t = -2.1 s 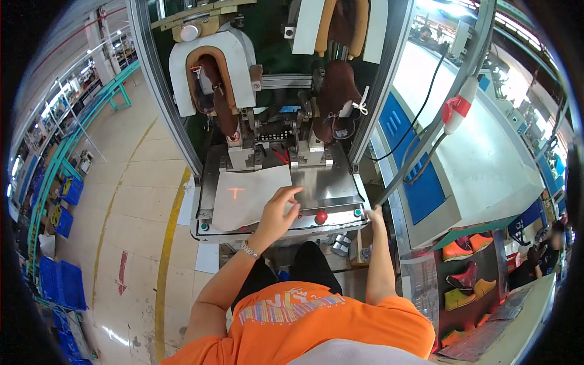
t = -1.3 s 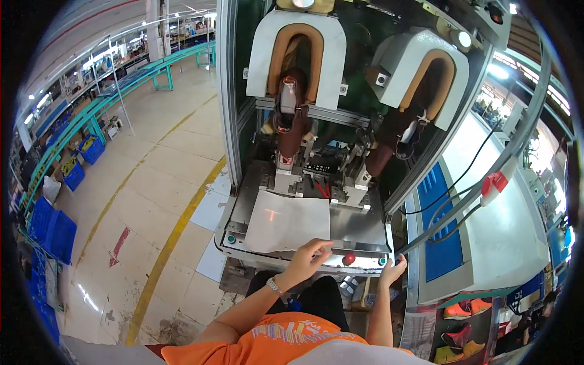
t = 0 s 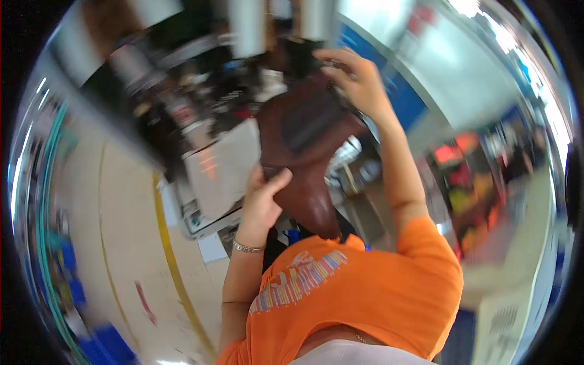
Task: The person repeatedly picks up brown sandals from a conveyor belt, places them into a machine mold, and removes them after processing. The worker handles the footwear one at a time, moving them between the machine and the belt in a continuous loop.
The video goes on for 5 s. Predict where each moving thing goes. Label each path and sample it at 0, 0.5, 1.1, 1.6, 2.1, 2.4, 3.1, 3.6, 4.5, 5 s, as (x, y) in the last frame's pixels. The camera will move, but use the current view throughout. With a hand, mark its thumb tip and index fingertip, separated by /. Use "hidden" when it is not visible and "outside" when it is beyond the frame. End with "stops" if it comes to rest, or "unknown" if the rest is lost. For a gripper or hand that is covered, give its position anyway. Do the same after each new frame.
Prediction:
brown leather ankle boot: (306, 146) (378, 200) (344, 206) (313, 197) (260, 174) (212, 165) (359, 174) (443, 187) (449, 167) (449, 167)
brown leather ankle boot: (463, 176) (463, 176) (463, 176) (463, 171) (447, 150) (328, 123) (261, 143) stops
left hand: (284, 170)/(281, 149) (364, 182)/(368, 185) (336, 189)/(340, 185) (298, 187)/(307, 185) (238, 156)/(254, 151) (181, 172)/(186, 146) (358, 163)/(363, 151) (344, 199)/(350, 201) (255, 182)/(259, 180) (228, 192)/(230, 188)
right hand: (331, 74)/(327, 57) (397, 227)/(399, 205) (446, 178)/(448, 180) (463, 173)/(453, 173) (462, 139)/(454, 137) (356, 94)/(345, 104) (421, 237)/(415, 190) (467, 185)/(467, 187) (329, 139)/(322, 141) (270, 120)/(263, 118)

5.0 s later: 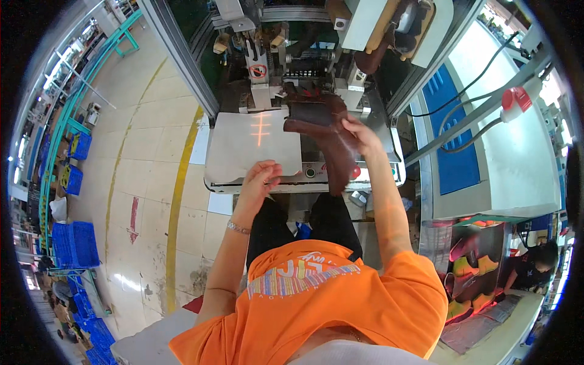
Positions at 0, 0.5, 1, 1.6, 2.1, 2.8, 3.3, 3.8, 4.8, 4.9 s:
brown leather ankle boot: (388, 41) (388, 41) (388, 41) (388, 41) (388, 41) (388, 41) (413, 52) (425, 87) (434, 264) (444, 268)
brown leather ankle boot: (327, 135) (368, 152) (351, 144) stops
brown leather ankle boot: (474, 286) (474, 286) (474, 286) (474, 286) (467, 286) (444, 219) (293, 140) (285, 139) stops
left hand: (272, 166)/(275, 162) (329, 143)/(336, 135) (314, 163)/(310, 154) (305, 172)/(309, 176) (296, 199)/(299, 201) (382, 212)/(395, 205) (275, 140)/(282, 141) (376, 203)/(366, 152) (395, 237)/(392, 242) (381, 239)/(380, 241)
right hand: (344, 120)/(337, 114) (378, 132)/(366, 124) (372, 130)/(368, 131) (394, 149)/(387, 151) (451, 268)/(450, 266) (441, 282)/(443, 275) (447, 58)/(450, 47) (469, 127)/(472, 111) (441, 263)/(445, 253) (457, 262)/(459, 258)

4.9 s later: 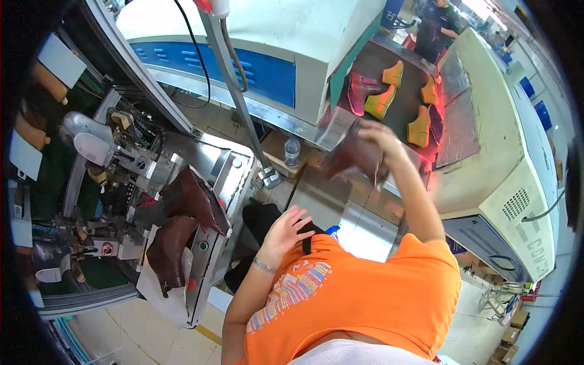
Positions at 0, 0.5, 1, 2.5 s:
brown leather ankle boot: (356, 155) (359, 65) (361, 69) (361, 69)
brown leather ankle boot: (194, 200) (194, 200) (193, 193) (86, 145)
left hand: (291, 209)/(297, 206) (235, 238)/(236, 226) (224, 251)/(225, 240) (131, 176)/(115, 156)
right hand: (363, 130)/(360, 125) (359, 76)/(360, 76) (189, 166)/(190, 168) (149, 143)/(141, 157)

